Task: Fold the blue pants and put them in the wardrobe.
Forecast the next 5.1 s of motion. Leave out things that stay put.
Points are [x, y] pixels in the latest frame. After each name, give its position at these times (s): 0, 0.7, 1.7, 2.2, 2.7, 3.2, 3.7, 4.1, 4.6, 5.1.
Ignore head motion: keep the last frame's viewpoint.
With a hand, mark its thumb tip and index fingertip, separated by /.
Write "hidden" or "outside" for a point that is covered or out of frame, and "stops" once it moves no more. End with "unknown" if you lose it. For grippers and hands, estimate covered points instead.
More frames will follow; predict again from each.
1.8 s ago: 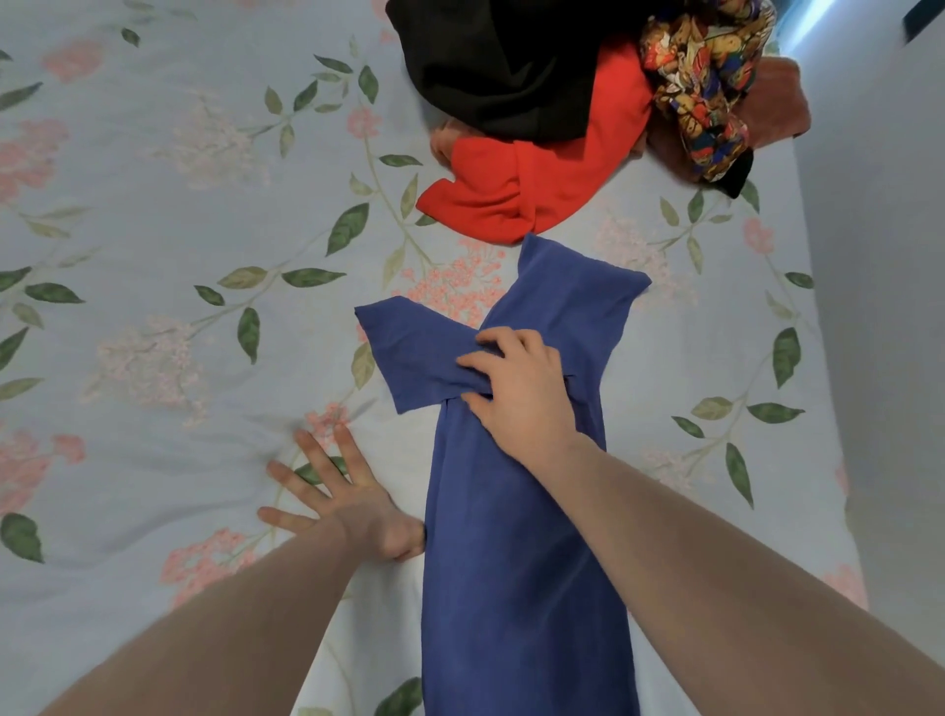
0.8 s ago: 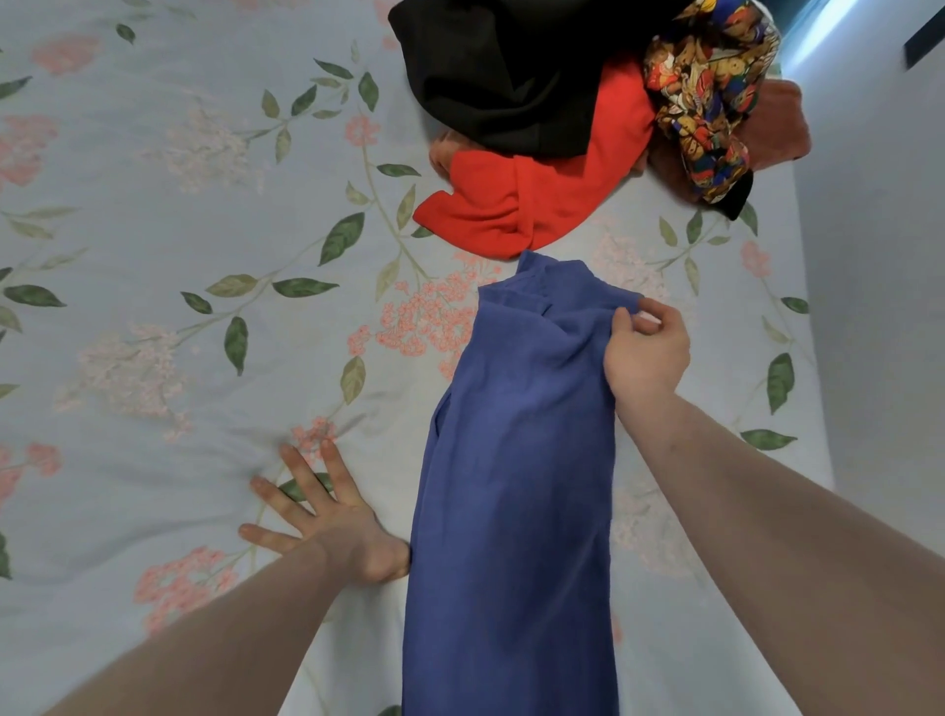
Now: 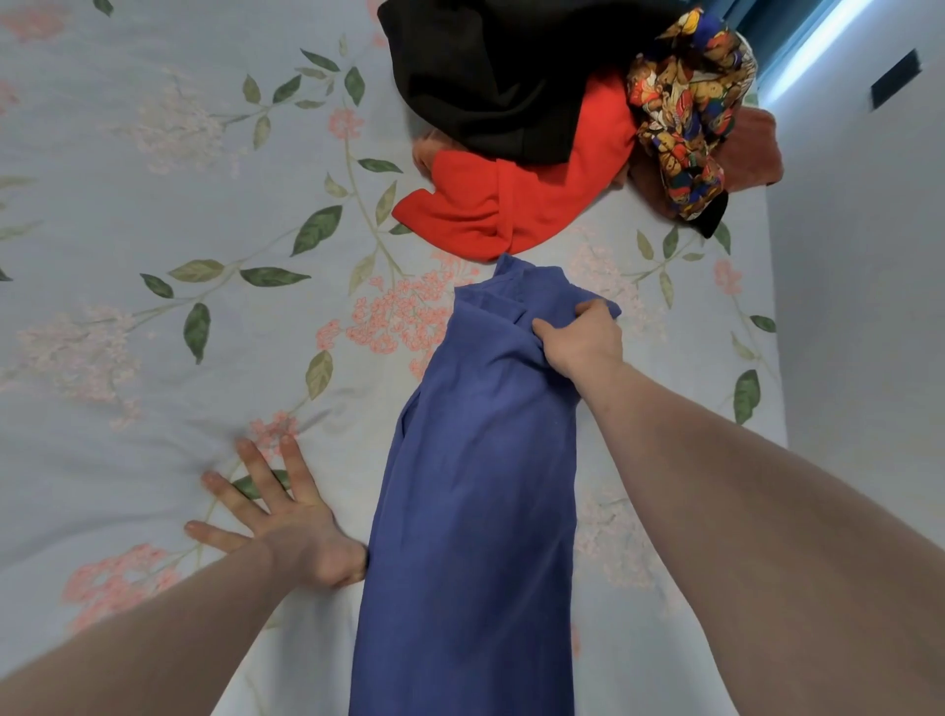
blue pants: [475, 509] [470, 547] [481, 623] outside outside [501, 636] [496, 629] outside outside outside
left hand: [376, 563]/[268, 447] [359, 557]/[268, 433] outside outside outside outside outside outside outside outside
right hand: [541, 321]/[560, 324] [555, 482]/[577, 482] outside outside outside outside outside outside outside outside

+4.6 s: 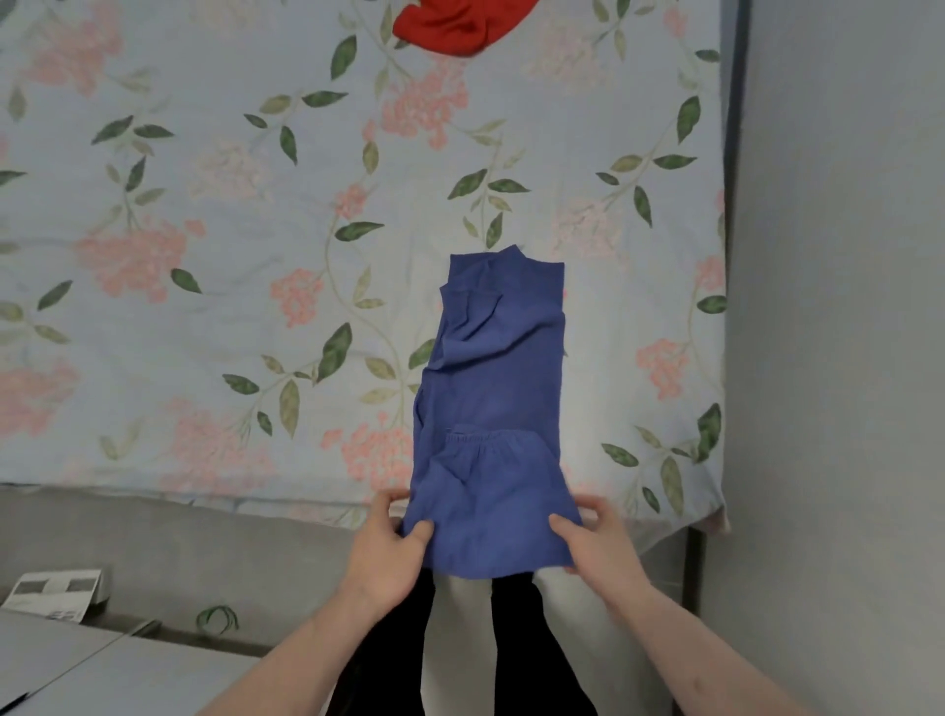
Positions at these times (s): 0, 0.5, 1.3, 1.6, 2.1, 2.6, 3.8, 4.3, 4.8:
blue pants: [492, 421] [497, 339] [502, 324] [529, 374] [537, 380] [531, 402] [543, 414] [541, 419] [533, 425]
left hand: [425, 528]/[417, 505] [439, 275]/[450, 291] [473, 367]/[464, 359] [553, 472]/[535, 486] [511, 333]/[486, 313] [482, 369]/[464, 362] [460, 402]/[488, 398] [489, 445]/[492, 421] [518, 416]/[487, 419]
right hand: [554, 520]/[564, 505] [576, 296]/[564, 300] [523, 363]/[532, 365] [589, 380]/[597, 379] [568, 397]/[592, 385] [577, 398]/[611, 369] [620, 446]/[603, 433] [585, 461]/[591, 454] [565, 436]/[597, 451]

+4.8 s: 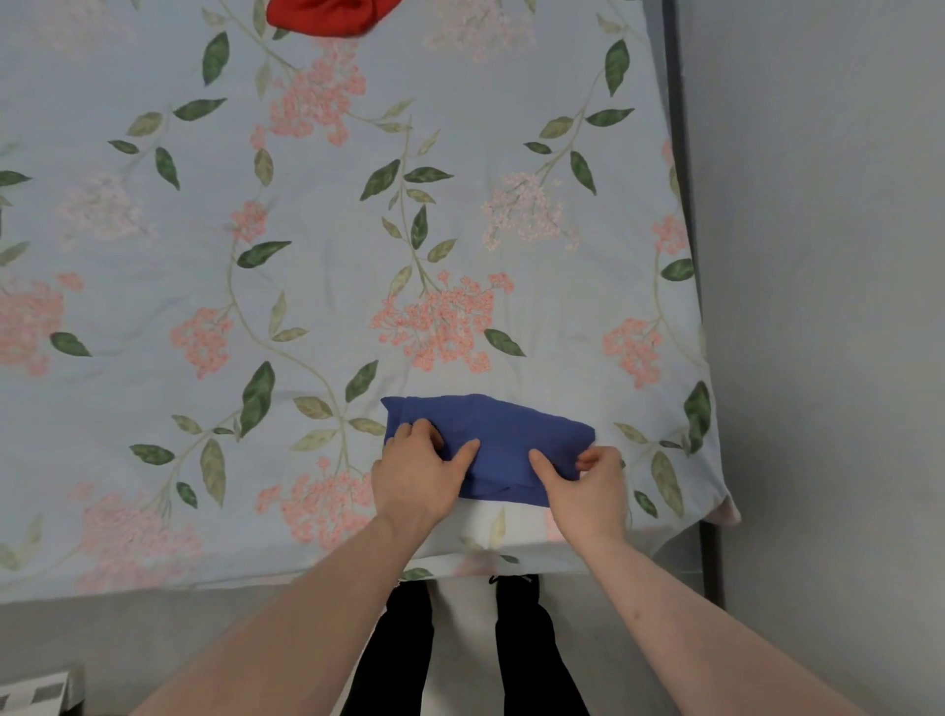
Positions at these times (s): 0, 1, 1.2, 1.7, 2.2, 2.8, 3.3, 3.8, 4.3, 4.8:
blue pants: [495, 447] [502, 465] [498, 498] hidden hidden hidden hidden hidden hidden hidden
left hand: [476, 440]/[440, 450] [423, 454]/[419, 433] [364, 520]/[341, 482] unknown
right hand: [534, 454]/[574, 464] [565, 466]/[565, 441] [596, 453]/[615, 403] unknown

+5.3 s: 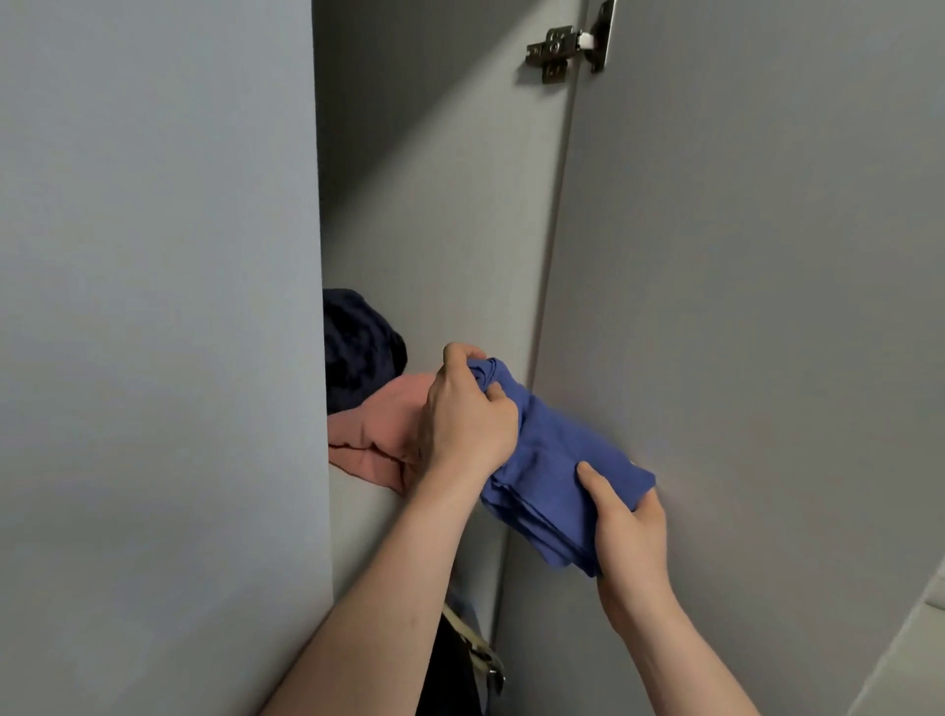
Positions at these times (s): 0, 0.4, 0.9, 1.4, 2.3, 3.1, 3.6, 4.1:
blue pants: [558, 469] [507, 375] [445, 344] [396, 307] [361, 309] [350, 300] [350, 300] hidden
left hand: [484, 384]/[480, 359] [475, 282]/[464, 269] [386, 275]/[353, 238] [336, 250]/[303, 212] [323, 259]/[305, 249] [449, 254]/[458, 233] [557, 350]/[569, 327] [669, 524]/[685, 494]
right hand: [579, 468]/[594, 451] [520, 368]/[526, 364] [480, 350]/[478, 348] [422, 312]/[421, 309] [377, 314]/[388, 329] [485, 381]/[482, 359] [573, 487]/[565, 457] outside

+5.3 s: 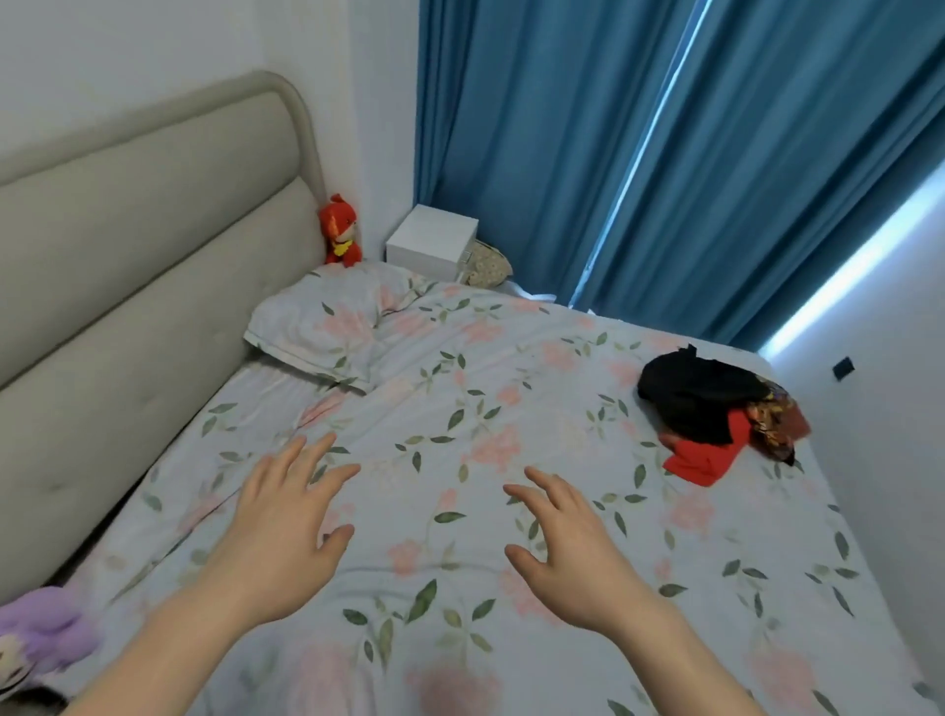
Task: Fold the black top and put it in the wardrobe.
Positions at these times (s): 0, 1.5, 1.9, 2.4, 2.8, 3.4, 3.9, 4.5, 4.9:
left hand: [353, 520]/[356, 461] outside outside outside outside outside outside outside outside
right hand: [507, 541]/[506, 481] outside outside outside outside outside outside outside outside

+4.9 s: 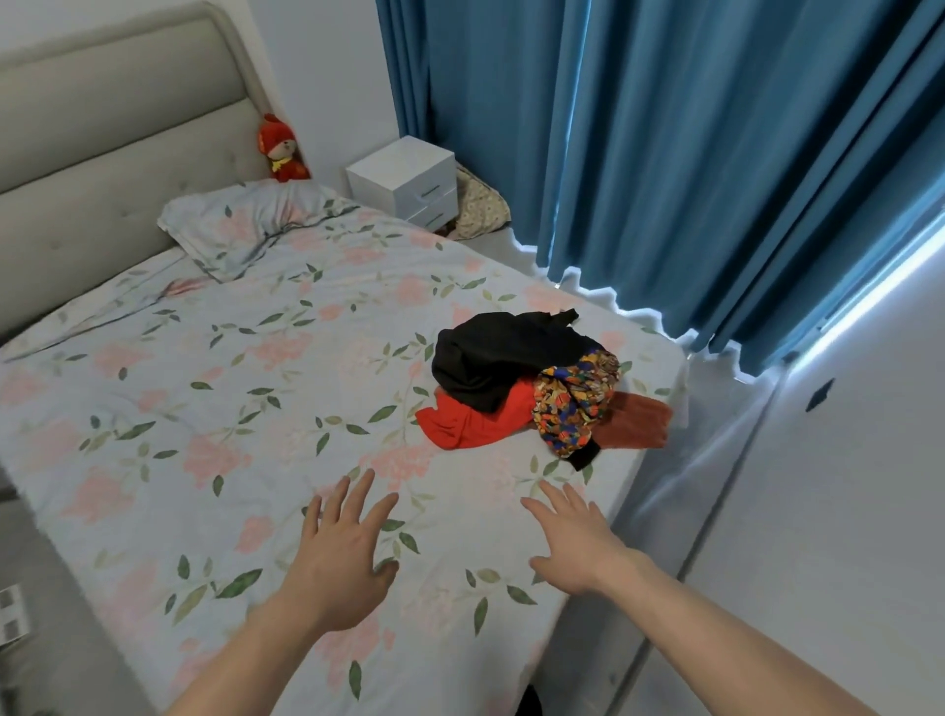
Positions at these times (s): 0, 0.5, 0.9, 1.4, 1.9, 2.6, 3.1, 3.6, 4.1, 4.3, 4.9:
black top with colorful printed panels: [520, 365] [520, 365] [520, 365] [520, 365] [528, 366] [533, 363] [576, 325] [564, 410] [543, 471] [544, 501] [403, 526]
left hand: [400, 549]/[393, 481] [441, 503]/[427, 447] [416, 534]/[404, 482] [499, 423]/[484, 390] [578, 354]/[558, 350] [574, 302]/[574, 296] [595, 214]/[602, 195] [545, 415]/[533, 381] [470, 483]/[495, 464] [445, 461]/[465, 453] [288, 552]/[295, 574]
right hand: [533, 553]/[525, 489] [569, 521]/[561, 462] [542, 527]/[536, 461] [602, 424]/[595, 384] [663, 356]/[650, 335] [661, 358]/[651, 338] [640, 293]/[636, 278] [611, 316]/[599, 309] [556, 409]/[548, 405] [574, 431]/[580, 432] outside/[488, 621]

